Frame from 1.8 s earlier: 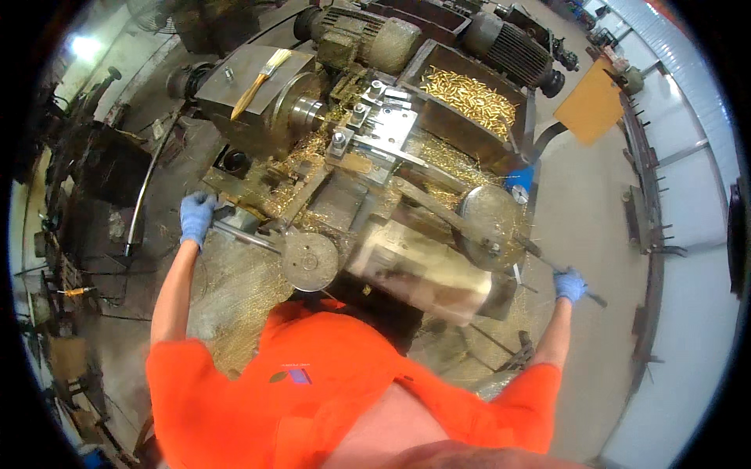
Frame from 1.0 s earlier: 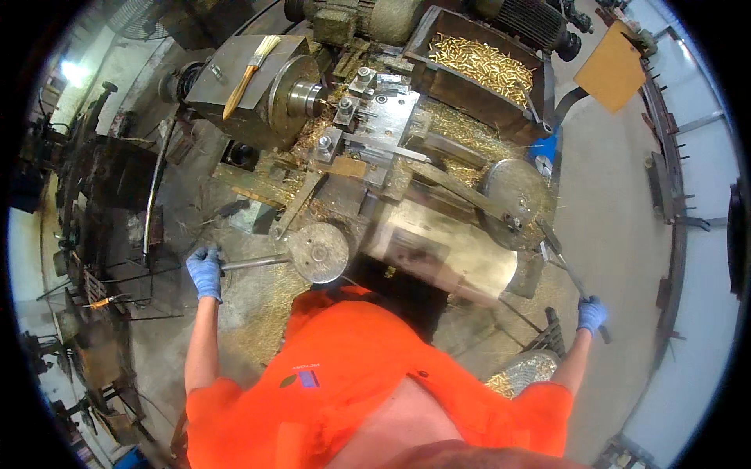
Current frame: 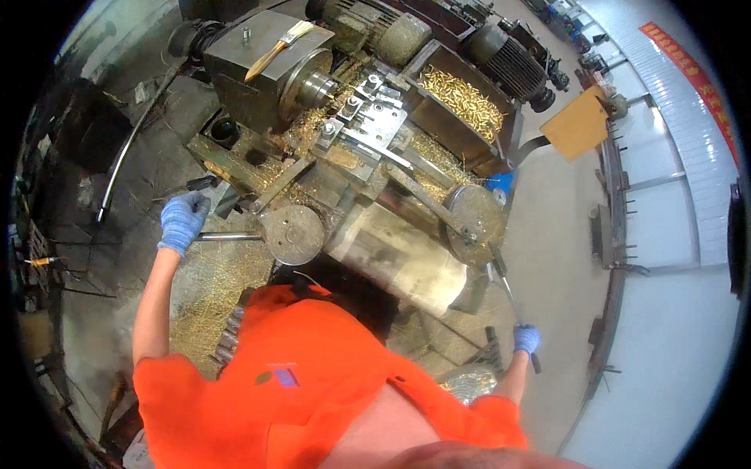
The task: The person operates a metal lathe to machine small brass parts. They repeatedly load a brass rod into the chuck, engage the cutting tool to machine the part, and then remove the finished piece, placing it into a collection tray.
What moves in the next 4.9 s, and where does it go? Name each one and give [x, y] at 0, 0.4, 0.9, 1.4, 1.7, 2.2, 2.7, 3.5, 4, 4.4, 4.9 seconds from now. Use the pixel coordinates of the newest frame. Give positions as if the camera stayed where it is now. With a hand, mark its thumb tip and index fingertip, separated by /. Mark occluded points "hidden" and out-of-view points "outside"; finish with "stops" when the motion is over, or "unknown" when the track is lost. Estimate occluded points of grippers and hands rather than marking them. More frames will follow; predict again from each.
short chrome feed lever with brass tip: [225, 237] [229, 234] [230, 234] [233, 233] [232, 233] [233, 232] [225, 230] [223, 268] [227, 297] [227, 289] [257, 267]
flat steel carriage feed lever: [514, 305] [513, 306] [511, 310] [510, 315] [508, 316] [504, 320] [500, 314] [537, 241] [526, 271] [519, 293] [514, 304]
left hand: [207, 201]/[200, 200] [211, 202]/[206, 201] [211, 200]/[205, 201] [211, 200]/[207, 198] [210, 198]/[205, 197] [211, 196]/[205, 196] [200, 197]/[195, 195] [190, 259]/[191, 273] [197, 296]/[203, 313] [197, 291]/[203, 306] [261, 277]/[254, 272]
right hand: [518, 325]/[523, 332] [517, 328]/[520, 335] [514, 331]/[517, 339] [510, 337]/[513, 344] [506, 338]/[511, 346] [500, 342]/[506, 351] [491, 315]/[504, 319] [522, 239]/[537, 229] [523, 260]/[527, 263] [512, 280]/[517, 284] [522, 330]/[527, 331]

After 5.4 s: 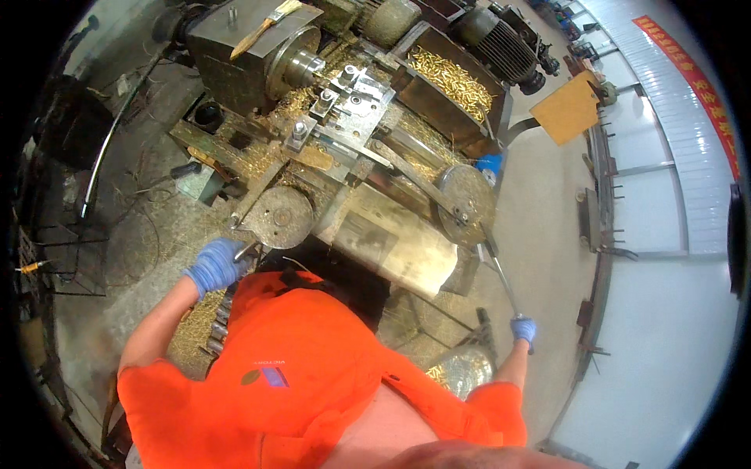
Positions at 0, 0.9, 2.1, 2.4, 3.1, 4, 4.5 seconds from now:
short chrome feed lever with brass tip: [245, 250] [246, 252] [245, 252] [220, 278] [217, 189] [217, 172] [225, 174]
flat steel carriage feed lever: [508, 290] [502, 291] [495, 296] [514, 272] [523, 238] [507, 283] [530, 223]
left hand: [247, 264]/[244, 257] [246, 264]/[249, 256] [250, 267]/[246, 259] [195, 285]/[195, 292] [179, 145]/[178, 159] [194, 119]/[189, 126] [178, 157]/[174, 154]
right hand: [516, 316]/[517, 323] [511, 322]/[512, 330] [489, 309]/[499, 312] [508, 262]/[516, 262] [516, 238]/[525, 234] [494, 267]/[502, 266] [494, 252]/[509, 246]

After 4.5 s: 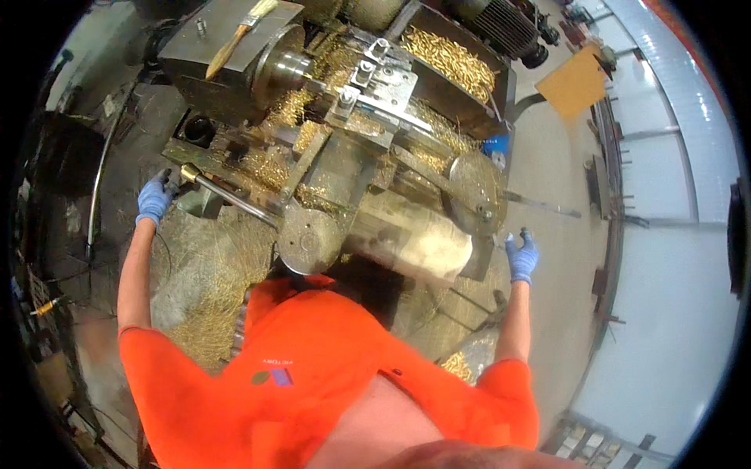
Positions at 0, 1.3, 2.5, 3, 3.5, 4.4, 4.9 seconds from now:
long steel collet lever rod: [100, 170] [100, 170] [102, 145] [133, 164] [115, 204] stops
wooden-handled paintbrush: [239, 35] [239, 35] [239, 35] [239, 35] [239, 35] [345, 42] [350, 32]
left hand: [177, 175]/[172, 172] [191, 195]/[188, 197] [90, 221]/[86, 219] [146, 245]/[135, 242] [231, 70]/[213, 42] [344, 55]/[340, 48] [356, 37]/[354, 32]
right hand: [509, 236]/[524, 230] [468, 314]/[483, 311] [298, 97]/[324, 87] [320, 85]/[354, 92] [368, 187]/[379, 172] [396, 244]/[406, 239] [409, 251]/[418, 247]

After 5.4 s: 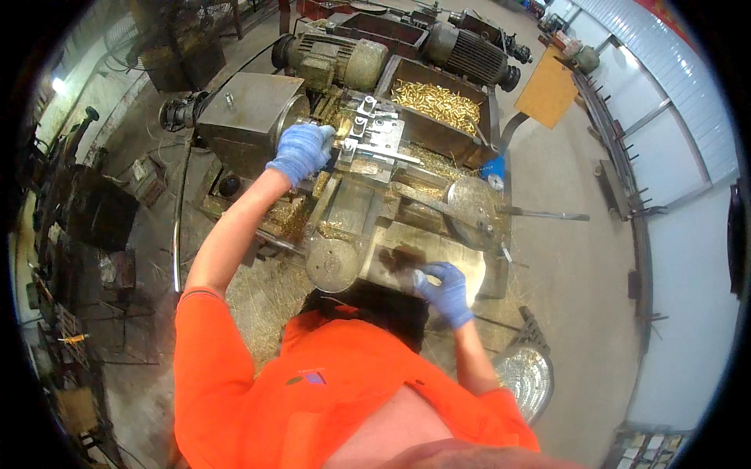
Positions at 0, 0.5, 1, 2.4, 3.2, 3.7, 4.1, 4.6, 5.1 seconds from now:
wooden-handled paintbrush: [331, 136] [325, 97] [259, 109] stops
small brass part: hidden hidden hidden hidden hidden [390, 236] [388, 235] [368, 237] [324, 137]
left hand: [331, 141]/[328, 138] [320, 106]/[319, 94] [258, 132]/[254, 115] [266, 203]/[262, 200] [292, 191]/[296, 193] [380, 224]/[390, 230] [384, 228]/[388, 236] [340, 239]/[332, 233] [184, 272]/[183, 275]
right hand: [418, 276]/[425, 271] [423, 280]/[430, 275] [433, 295]/[440, 291] [491, 384]/[495, 382] [513, 341]/[517, 337] [398, 265]/[397, 240] [389, 265]/[390, 245] [371, 257]/[378, 252] [322, 157]/[336, 147]

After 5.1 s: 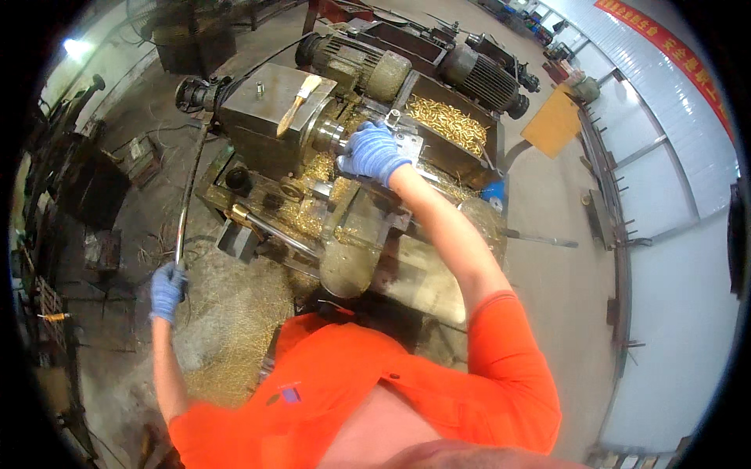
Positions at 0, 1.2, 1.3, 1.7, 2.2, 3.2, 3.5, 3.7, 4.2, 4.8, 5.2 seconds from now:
short chrome feed lever with brass tip: [277, 234] [277, 234] [277, 234] [277, 234] [280, 237] [268, 232] [267, 231] [267, 231] [264, 233] [254, 282] [252, 282]
flat steel carriage feed lever: [541, 239] [541, 239] [541, 239] [541, 239] [540, 243] [524, 312] [523, 313] [523, 313] [530, 302] [532, 285] [530, 297]
long steel collet lever rod: [188, 197] [160, 166] [153, 189] [150, 196] stops
left hand: [184, 262]/[182, 265] [141, 210]/[137, 201] [170, 211]/[164, 204] [220, 237]/[219, 231] [253, 201]/[245, 197] [236, 177]/[234, 184] [237, 177]/[235, 183] [237, 175]/[234, 182] [230, 186]/[227, 192] [207, 263]/[210, 271] [205, 265]/[208, 273]
right hand: [344, 163]/[357, 155] [346, 157]/[357, 149] [372, 168]/[381, 160] [485, 238]/[492, 237] [516, 250]/[524, 237] [531, 335]/[535, 339] [528, 339]/[532, 342] [526, 340]/[530, 343] [519, 291]/[527, 286] [542, 296]/[551, 296] [540, 312]/[546, 316]

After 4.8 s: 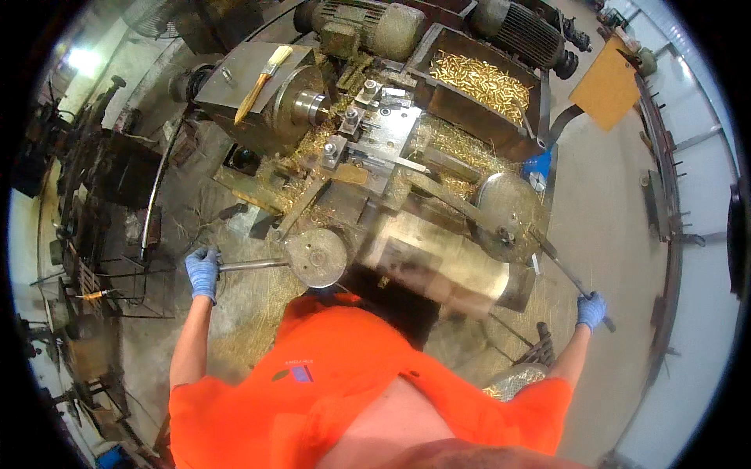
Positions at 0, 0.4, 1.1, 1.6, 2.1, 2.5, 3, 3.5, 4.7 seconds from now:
flat steel carriage feed lever: [574, 280] [570, 293] [569, 296] [568, 298] [565, 301] [564, 307] [560, 309] [557, 314] [581, 252]
left hand: [214, 244]/[217, 252] [213, 246]/[216, 253] [218, 243]/[216, 245] [242, 237]/[239, 233] [242, 234]/[239, 230] [242, 234]/[239, 228] [241, 234]/[239, 229] [240, 232]/[237, 227] [224, 242]/[225, 245]
right hand: [583, 296]/[592, 297] [578, 313]/[584, 318] [577, 316]/[581, 323] [573, 321]/[578, 326] [569, 326]/[575, 331] [568, 329]/[572, 336] [563, 335]/[567, 341] [557, 339]/[563, 346] [572, 245]/[584, 237]

